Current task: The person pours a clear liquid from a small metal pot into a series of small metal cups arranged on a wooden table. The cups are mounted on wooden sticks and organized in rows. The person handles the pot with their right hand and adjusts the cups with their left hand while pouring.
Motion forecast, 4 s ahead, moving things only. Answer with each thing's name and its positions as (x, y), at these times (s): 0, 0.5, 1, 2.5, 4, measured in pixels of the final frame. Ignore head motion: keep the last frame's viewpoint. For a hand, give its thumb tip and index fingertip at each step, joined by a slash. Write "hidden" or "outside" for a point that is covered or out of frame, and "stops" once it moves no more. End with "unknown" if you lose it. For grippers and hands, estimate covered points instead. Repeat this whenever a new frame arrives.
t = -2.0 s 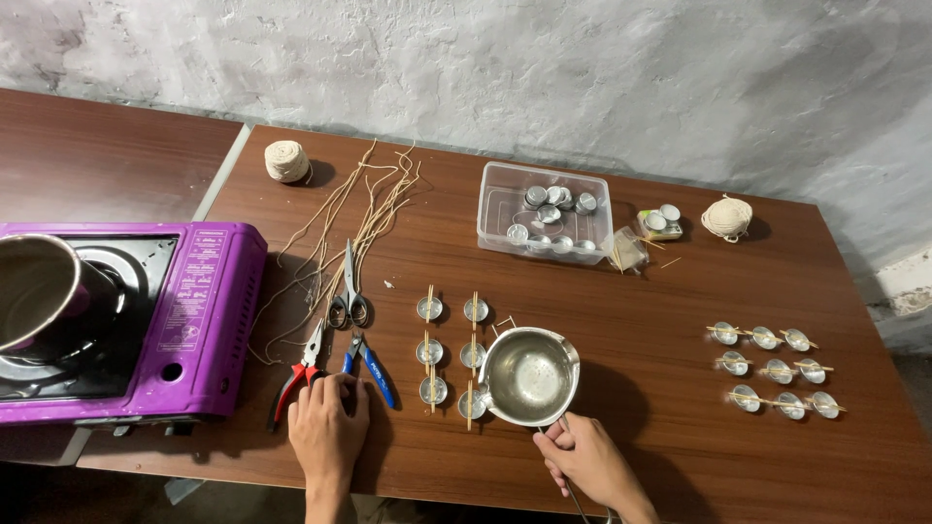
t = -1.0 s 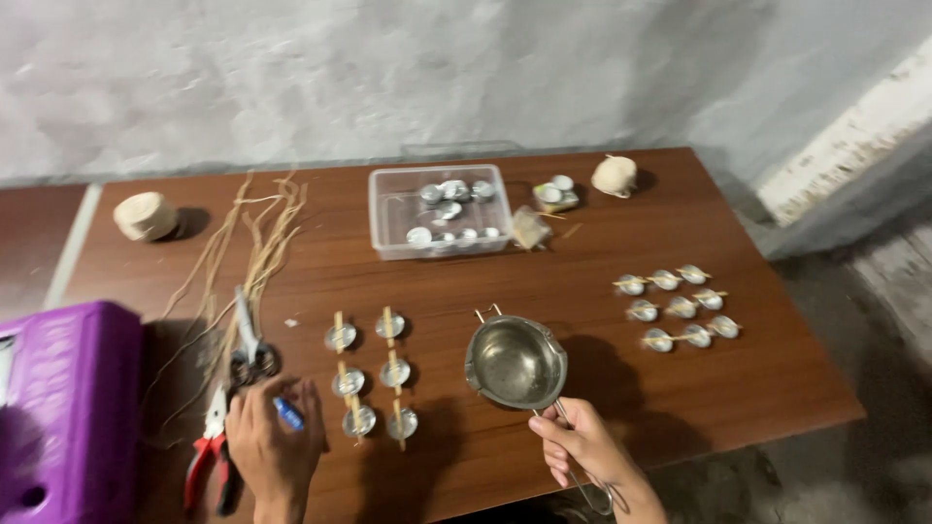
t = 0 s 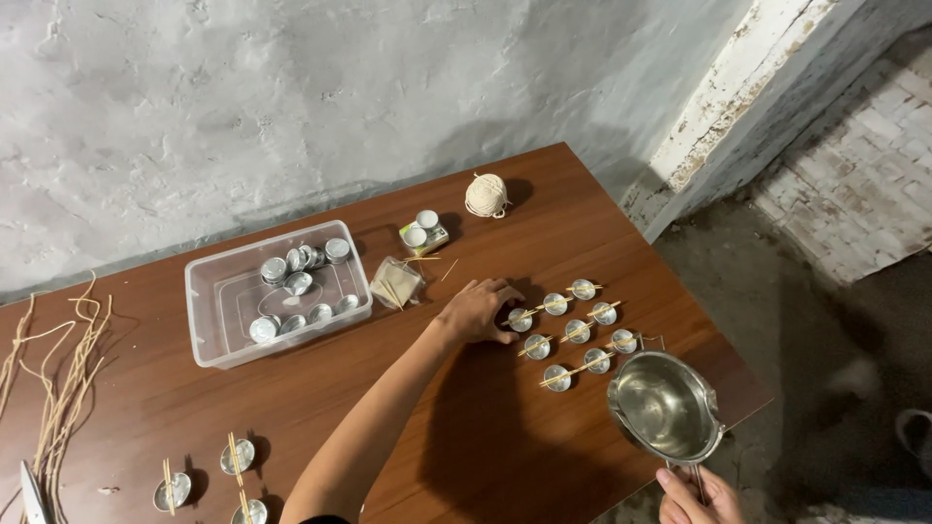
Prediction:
small steel pouring pot: (666, 408) (647, 400) (550, 379) (384, 394) (324, 396)
tealight cup with wooden sticks: (520, 319) (501, 317) (394, 366) (295, 422) (289, 425)
left hand: (514, 341)/(522, 299) (498, 336)/(498, 307) (395, 382)/(378, 356) (316, 433)/(268, 432) (107, 517)/outside
right hand: (660, 475)/(656, 445) (646, 463)/(661, 481) (560, 442)/(569, 452) (403, 451)/(424, 459) (337, 455)/(356, 467)

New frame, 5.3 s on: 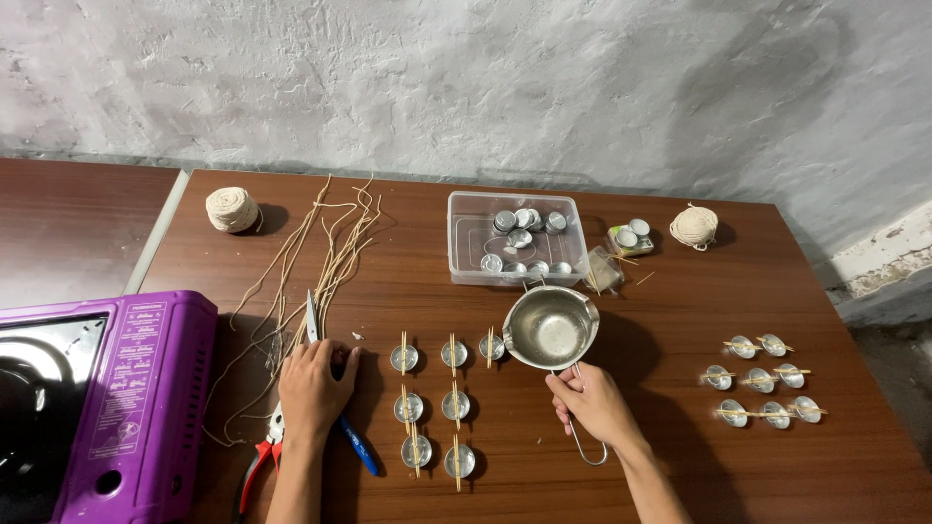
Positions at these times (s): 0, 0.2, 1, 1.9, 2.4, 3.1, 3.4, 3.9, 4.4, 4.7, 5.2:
small steel pouring pot: (550, 329) (550, 328) (677, 373) (892, 477) (878, 464) (690, 362) (646, 356) (589, 365) (567, 368) (563, 368) (556, 367)
tealight cup with wooden sticks: (717, 377) (717, 377) (717, 377) (722, 374) (704, 370) (508, 389) (501, 392) stops
left hand: (358, 353)/(341, 358) (358, 352)/(341, 359) (476, 313)/(476, 297) (712, 397)/(716, 352) (699, 387)/(698, 354) (518, 400)/(487, 390) (511, 400)/(479, 397) (511, 395)/(478, 397) (461, 374)/(435, 362) (360, 388)/(348, 389) (350, 410)/(338, 410)
right hand: (547, 378)/(561, 396) (547, 377)/(561, 395) (675, 434)/(692, 453) outside (854, 519)/outside (690, 422)/(704, 437) (648, 415)/(662, 429) (593, 423)/(610, 437) (571, 425)/(586, 440) (566, 424)/(582, 440) (560, 424)/(574, 439)

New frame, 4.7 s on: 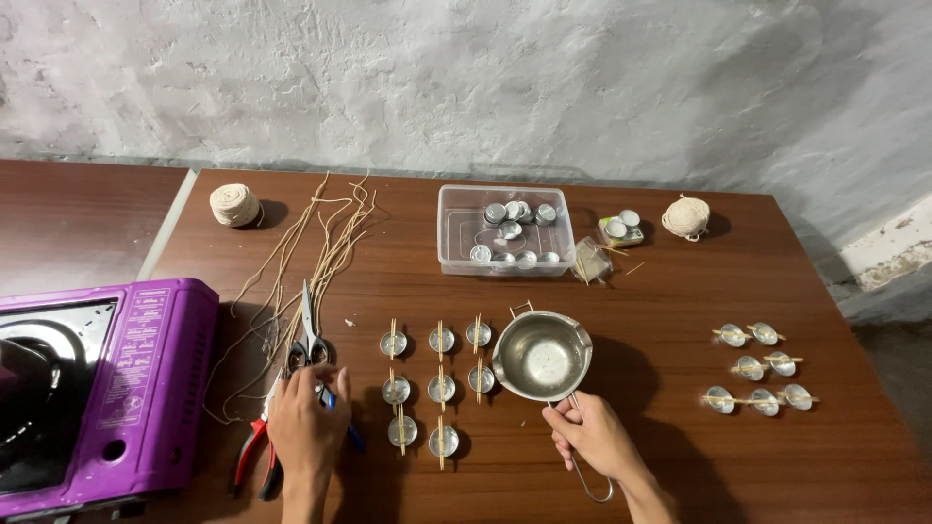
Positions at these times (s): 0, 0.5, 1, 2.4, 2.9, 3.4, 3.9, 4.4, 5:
small steel pouring pot: (542, 357) (535, 356) (536, 354) (535, 355) (573, 357) (778, 431) (890, 501) (846, 467) (686, 392)
tealight cup with wooden sticks: (719, 399) (719, 399) (719, 399) (719, 399) (719, 399) (719, 399) (720, 399) (688, 387) (528, 417)
left hand: (345, 375)/(334, 376) (337, 396)/(325, 397) (337, 398)/(326, 398) (338, 399)/(326, 397) (326, 378)/(319, 379) (625, 380)/(637, 340) (719, 426)/(713, 372) (691, 403)/(678, 373) (538, 424)/(507, 413)
right hand: (544, 411)/(559, 427) (538, 411)/(551, 425) (537, 408)/(551, 425) (538, 410)/(552, 425) (574, 412)/(591, 427) (762, 498)/outside outside outside (682, 457)/(697, 475)

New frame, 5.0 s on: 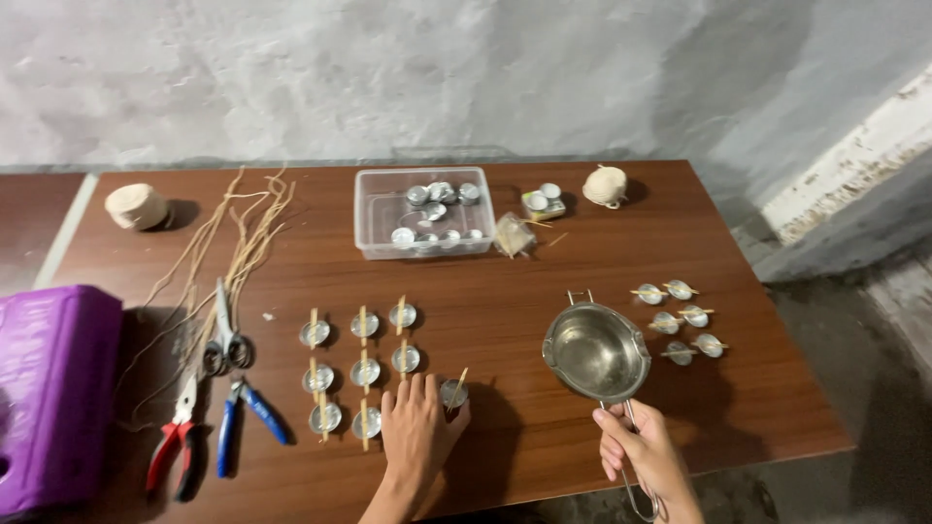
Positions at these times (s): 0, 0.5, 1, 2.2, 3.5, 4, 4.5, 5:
small steel pouring pot: (596, 352) (528, 346) (519, 350) (482, 367) (453, 374) stops
tealight cup with wooden sticks: (453, 393) (412, 413) stops
left hand: (465, 399)/(434, 392) (430, 412)/(396, 420) (431, 411)/(396, 421) (353, 391)/(312, 388) (270, 403)/(240, 402) stops
right hand: (594, 413)/(608, 429) (534, 406)/(553, 417) (524, 408)/(543, 419) (490, 424)/(505, 437) (462, 432)/(478, 447) stops

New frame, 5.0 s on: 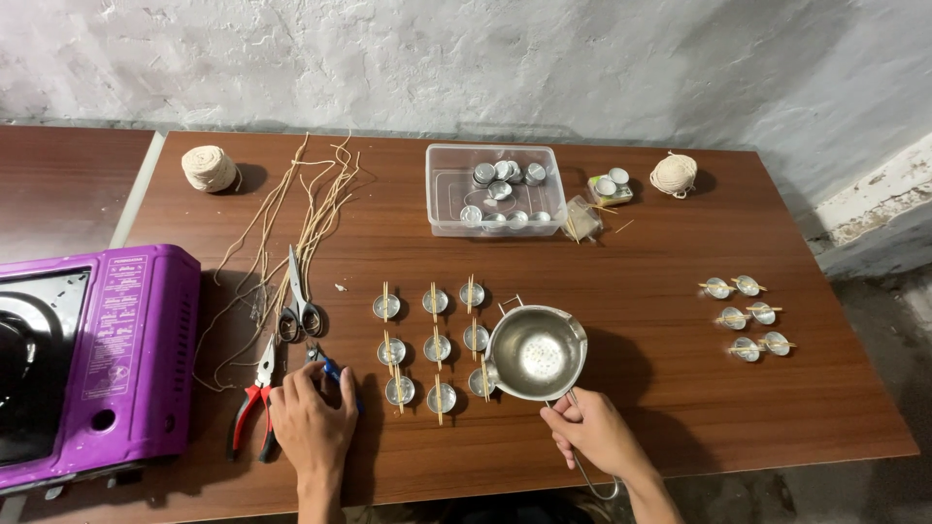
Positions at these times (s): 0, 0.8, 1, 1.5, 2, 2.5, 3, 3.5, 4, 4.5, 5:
small steel pouring pot: (536, 354) (770, 406) (815, 430) (818, 434) (753, 349) (640, 296) (609, 285) (589, 281) (575, 277) (563, 274) (565, 273)
tealight cup with wooden sticks: (717, 288) (717, 288) (717, 288) (715, 290) (608, 275) (520, 291) (514, 291) stops
left hand: (349, 371)/(318, 369) (659, 292)/(678, 262) (695, 306)/(712, 263) (706, 305)/(716, 281) (604, 288)/(607, 260) (529, 300)/(503, 295) (526, 295)/(497, 294) (513, 286)/(472, 271) (320, 337)/(304, 341) (332, 351)/(311, 354) (331, 352)/(313, 356)
right hand: (543, 411)/(558, 425) (753, 463)/(763, 484) (790, 482)/(802, 503) (792, 484)/(789, 467) (740, 403)/(751, 419) (641, 345)/(652, 357) (610, 332)/(621, 343) (591, 326)/(604, 341) (571, 322)/(581, 336) (559, 320)/(573, 336) (559, 320)/(571, 336)

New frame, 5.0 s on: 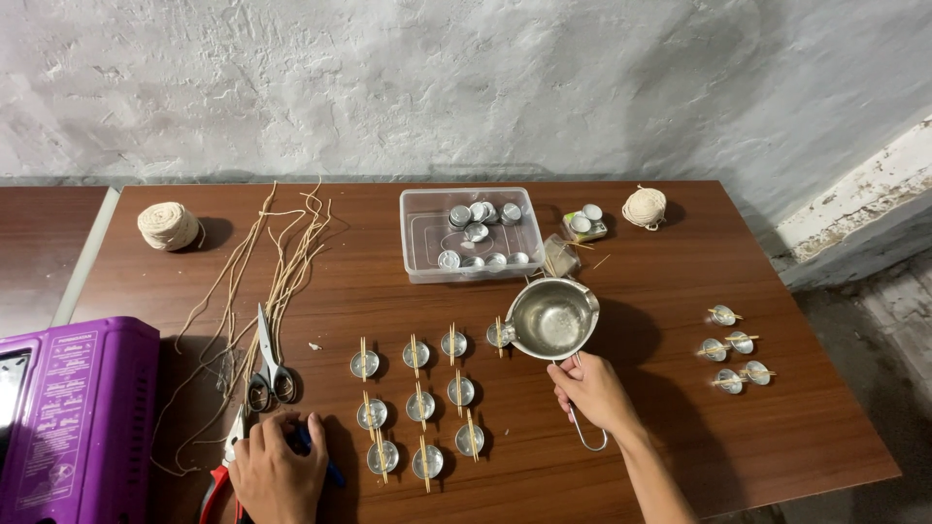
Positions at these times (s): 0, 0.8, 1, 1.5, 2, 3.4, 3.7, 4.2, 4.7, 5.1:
small steel pouring pot: (552, 319) (558, 317) (574, 319) (722, 392) (847, 459) (723, 370) (660, 361) (614, 359) (615, 362) (604, 364)
tealight cup with wooden sticks: (714, 349) (714, 349) (714, 349) (714, 349) (714, 349) (565, 364) (509, 389) (495, 390) (500, 388) (506, 387)
left hand: (312, 417)/(292, 424) (305, 413)/(289, 420) (305, 401)/(295, 404) (602, 317)/(607, 293) (699, 370)/(706, 329) (574, 374)/(543, 367) (524, 395)/(489, 400) (508, 396)/(471, 392) (518, 396)/(479, 387) (532, 402)/(481, 389)
right hand: (550, 368)/(563, 384) (556, 364)/(567, 381) (575, 365)/(588, 379) (715, 451)/(734, 473) (828, 514)/outside (717, 426)/(734, 445) (663, 419)/(679, 434) (621, 416)/(635, 428) (620, 419)/(633, 432) (608, 420)/(623, 437)

